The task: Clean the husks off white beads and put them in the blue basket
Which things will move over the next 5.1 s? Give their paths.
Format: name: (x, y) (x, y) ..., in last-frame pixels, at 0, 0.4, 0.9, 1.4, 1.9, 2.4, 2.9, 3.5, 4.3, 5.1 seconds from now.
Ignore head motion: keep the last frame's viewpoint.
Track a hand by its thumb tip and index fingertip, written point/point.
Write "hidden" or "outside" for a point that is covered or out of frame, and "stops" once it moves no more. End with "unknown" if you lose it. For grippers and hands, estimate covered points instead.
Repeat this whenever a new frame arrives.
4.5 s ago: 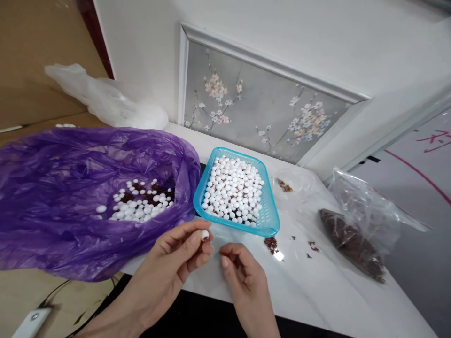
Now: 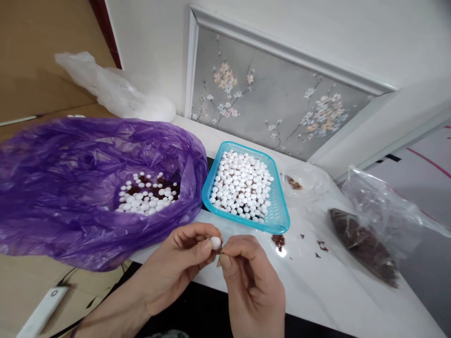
white bead: (215, 242) (215, 244) (214, 247) (211, 238) (215, 244) (213, 240) (214, 247) (204, 233) (208, 233) hidden
left hand: (216, 244)/(217, 240) (214, 248)/(212, 241) (216, 253)/(213, 246) (213, 249)/(215, 233) (218, 248)/(221, 243) (219, 246)/(220, 242) (217, 255)/(220, 244) (204, 238)/(206, 226) (206, 240)/(207, 224) (235, 193)/(247, 187)
right hand: (226, 255)/(222, 262) (226, 256)/(222, 262) (222, 250)/(219, 259) (244, 244)/(240, 243) (237, 248)/(231, 251) (236, 252)/(228, 254) (233, 253)/(227, 257) (231, 254)/(225, 259) (231, 255)/(224, 260) (279, 251)/(280, 248)

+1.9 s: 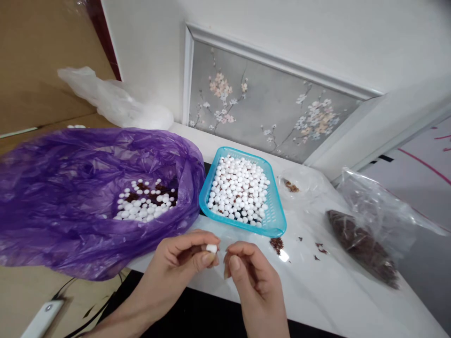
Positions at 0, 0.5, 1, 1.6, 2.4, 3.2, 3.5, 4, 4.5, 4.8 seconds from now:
white bead: (211, 249) (210, 245) (211, 252) (201, 238) (204, 238) hidden hidden hidden hidden hidden
white bead: hidden hidden hidden hidden hidden hidden hidden hidden (182, 253) (201, 248)
left hand: (215, 253)/(219, 248) (216, 250)/(217, 246) (215, 260)/(216, 248) (201, 243)/(204, 231) (203, 245)/(204, 229) (231, 198)/(243, 191) (158, 186)/(171, 182) (153, 199)/(163, 198) (183, 257)/(182, 245) (200, 250)/(203, 237)
right hand: (234, 253)/(229, 256) (233, 256)/(225, 259) (230, 258)/(224, 262) (227, 258)/(222, 264) (228, 259)/(222, 265) (278, 255)/(279, 252) unknown

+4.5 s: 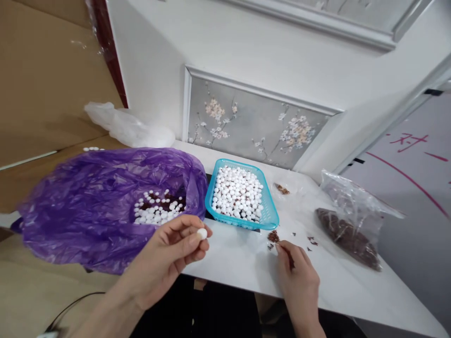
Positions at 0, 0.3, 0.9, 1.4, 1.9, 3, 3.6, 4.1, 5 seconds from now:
white bead: (202, 234) (213, 235) (216, 233) (218, 235) (218, 236) (215, 238) (217, 251) (218, 245) (232, 219)
left hand: (203, 235)/(200, 229) (212, 235)/(213, 228) (215, 231)/(218, 229) (217, 234)/(219, 233) (218, 235)/(217, 235) (218, 244)/(218, 236) (223, 248)/(219, 242) (225, 248)/(222, 238) (232, 224)/(236, 215)
right hand: (281, 248)/(277, 246) (275, 251)/(274, 251) (231, 241)/(232, 240) (222, 243)/(221, 241) (222, 242)/(223, 244) (231, 243)/(230, 236) (229, 243)/(226, 239) (227, 243)/(224, 241) (237, 240)/(232, 240)

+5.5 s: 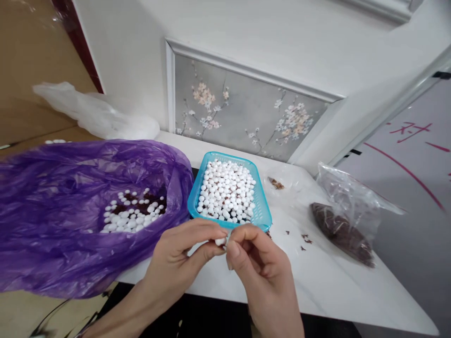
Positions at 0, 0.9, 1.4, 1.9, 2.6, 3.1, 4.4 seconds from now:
left hand: (219, 245)/(230, 240) (221, 195)/(225, 187) (173, 203)/(179, 192) (95, 207)/(113, 197) unknown
right hand: (230, 241)/(230, 253) (338, 256)/(337, 264) (289, 174)/(291, 169) (289, 186)/(283, 184) (290, 242)/(283, 238) (271, 249)/(260, 246) (226, 278)/(226, 284)

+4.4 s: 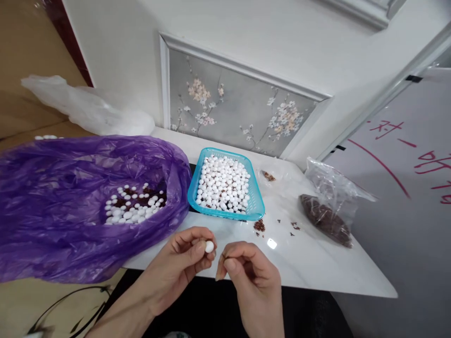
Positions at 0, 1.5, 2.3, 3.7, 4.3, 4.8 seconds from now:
white bead: (209, 247) (215, 252) (215, 256) (202, 239) (199, 247) (199, 252)
left hand: (207, 244)/(211, 240) (216, 248)/(215, 249) (222, 264)/(222, 254) (206, 248)/(202, 236) (197, 254)/(197, 239) (202, 263)/(198, 249)
right hand: (226, 257)/(226, 261) (221, 253)/(223, 251) (223, 248)/(218, 253) stops

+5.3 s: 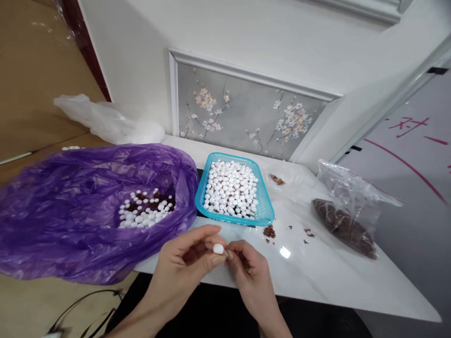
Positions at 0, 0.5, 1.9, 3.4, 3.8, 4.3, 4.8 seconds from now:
white bead: hidden hidden (174, 202) (212, 237) stops
left hand: (222, 255)/(219, 235) (223, 210)/(232, 192) (178, 207)/(175, 199) (212, 229)/(217, 243) (214, 236)/(219, 232) (212, 235)/(214, 236) (212, 235)/(214, 236)
right hand: (229, 252)/(225, 259) (228, 254)/(222, 260) (276, 239)/(270, 237) (224, 240)/(223, 249) (228, 240)/(226, 247) (224, 242)/(222, 249) (223, 244)/(221, 250)

